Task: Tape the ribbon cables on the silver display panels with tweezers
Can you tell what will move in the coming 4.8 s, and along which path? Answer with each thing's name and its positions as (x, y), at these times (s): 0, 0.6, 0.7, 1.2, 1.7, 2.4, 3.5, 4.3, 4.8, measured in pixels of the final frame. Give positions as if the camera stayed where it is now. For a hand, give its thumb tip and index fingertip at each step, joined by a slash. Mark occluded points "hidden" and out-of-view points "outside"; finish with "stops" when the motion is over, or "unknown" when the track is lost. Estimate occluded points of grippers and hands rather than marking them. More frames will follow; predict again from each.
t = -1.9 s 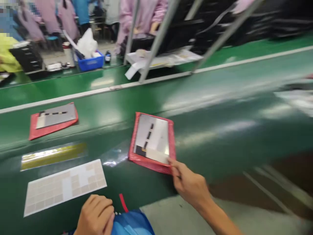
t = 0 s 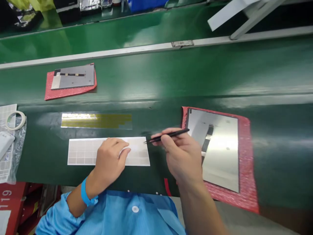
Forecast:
black tweezers: (167, 136) (141, 114) (141, 114) (141, 114) (157, 114) (229, 149) (224, 148) (227, 149) (236, 152)
small yellow tape piece: hidden (127, 119) (127, 119) (126, 121) (150, 133) (199, 158) (192, 158) (191, 159) (187, 161)
left hand: (127, 147)/(131, 147) (118, 128)/(120, 122) (118, 127)/(120, 122) (118, 128)/(120, 123) (117, 124)/(119, 118) (175, 161)/(181, 155) (173, 159)/(183, 157) (176, 161)/(187, 156) (189, 175)/(195, 160)
right hand: (159, 134)/(160, 134) (136, 114)/(139, 114) (135, 114)/(138, 114) (135, 113)/(136, 114) (153, 110)/(156, 113) (218, 143)/(224, 149) (208, 146)/(216, 145) (210, 145)/(216, 145) (219, 148)/(230, 149)

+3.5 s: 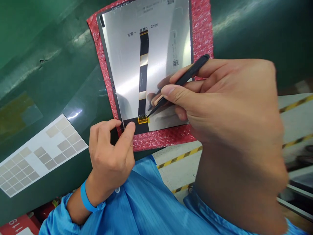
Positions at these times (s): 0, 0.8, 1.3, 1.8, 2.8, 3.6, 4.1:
black tweezers: (178, 86) (182, 85) (195, 84) (138, 95) (61, 110) (174, 91) (174, 89)
small beige tape piece: hidden hidden hidden hidden (66, 133) (147, 124) (144, 123)
left hand: (123, 133)/(132, 125) (128, 132)/(138, 121) (148, 139)/(148, 119) (75, 159)/(69, 145) (72, 148)/(57, 135) (127, 136)/(131, 131) (130, 133)/(132, 125)
right hand: (158, 92)/(166, 86) (160, 89)/(167, 86) (172, 88)/(186, 84) unknown

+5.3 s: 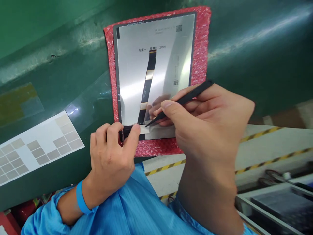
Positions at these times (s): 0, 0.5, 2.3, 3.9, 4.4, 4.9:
silver display panel on red bubble wrap: (155, 77) (155, 77) (157, 113) outside stops
black tweezers: (179, 103) (201, 103) hidden hidden hidden hidden
small beige tape piece: (144, 129) (139, 128) (132, 139) outside stops
left hand: (123, 138)/(136, 124) (150, 146)/(147, 123) (162, 142)/(144, 116) unknown
right hand: (161, 102)/(170, 102) (175, 99)/(186, 106) unknown

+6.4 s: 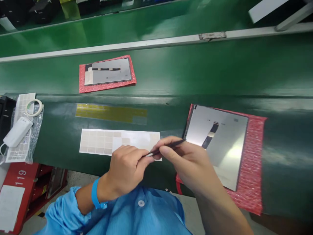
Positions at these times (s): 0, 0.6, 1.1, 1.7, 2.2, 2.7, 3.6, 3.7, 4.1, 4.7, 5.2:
black tweezers: (165, 148) (151, 106) (148, 107) (157, 107) (268, 146) (248, 149) (249, 149) (250, 148) (250, 148) (265, 155) (259, 156)
small yellow tape piece: hidden (136, 115) (136, 115) (138, 115) (219, 154) (205, 158) (202, 158) (202, 157) (202, 158) (201, 160) (201, 160)
left hand: (152, 155)/(151, 158) (129, 124)/(131, 114) (130, 124)/(133, 114) (129, 123)/(132, 114) (176, 143)/(182, 140) (192, 155)/(198, 152) (192, 155)/(200, 152) (191, 155)/(200, 152) (189, 155)/(203, 155) (192, 156)/(205, 155) (181, 164)/(199, 155)
right hand: (158, 146)/(156, 149) (142, 104)/(149, 106) (140, 104)/(146, 108) (151, 100)/(154, 106) (261, 135)/(261, 144) (229, 139)/(244, 144) (225, 142)/(241, 144) (225, 141)/(242, 144) (226, 141)/(245, 144) (241, 144)/(255, 149) (247, 144)/(257, 153)

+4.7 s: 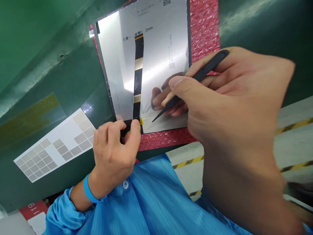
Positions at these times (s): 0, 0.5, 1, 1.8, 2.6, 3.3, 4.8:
black tweezers: (191, 86) (186, 91) (158, 102) (88, 102) (91, 103) (87, 106) (163, 97)
small beige tape piece: hidden hidden (65, 141) (65, 141) (65, 141) (69, 145) (136, 136)
left hand: (126, 131)/(137, 121) (125, 142)/(134, 122) (54, 145)/(52, 134) (88, 143)/(84, 131) (89, 143)/(92, 129) (90, 143)/(93, 129) (125, 138)/(130, 131)
right hand: (165, 82)/(176, 86) (169, 80)/(182, 88) (131, 94)/(148, 93) (74, 103)/(87, 102) (76, 105)/(89, 102) (68, 109)/(88, 103) (142, 91)/(152, 94)

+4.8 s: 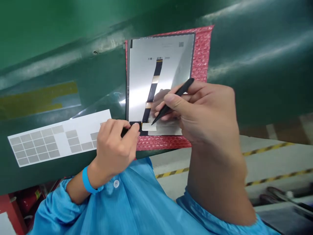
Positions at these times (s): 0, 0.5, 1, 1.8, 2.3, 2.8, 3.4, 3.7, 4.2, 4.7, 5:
black tweezers: (173, 101) (175, 97) (175, 97) (175, 95) (174, 95) (176, 94) (180, 94) (187, 97) (200, 101) (198, 104) (193, 106)
left hand: (133, 132)/(138, 126) (133, 130)/(138, 124) (133, 130)/(138, 124) (133, 129)/(139, 124) (133, 129)/(144, 121) (135, 128)/(144, 121) (134, 128)/(143, 120) (136, 131)/(142, 120) (148, 140)/(146, 122) (143, 141)/(139, 123) (152, 145)/(147, 124)

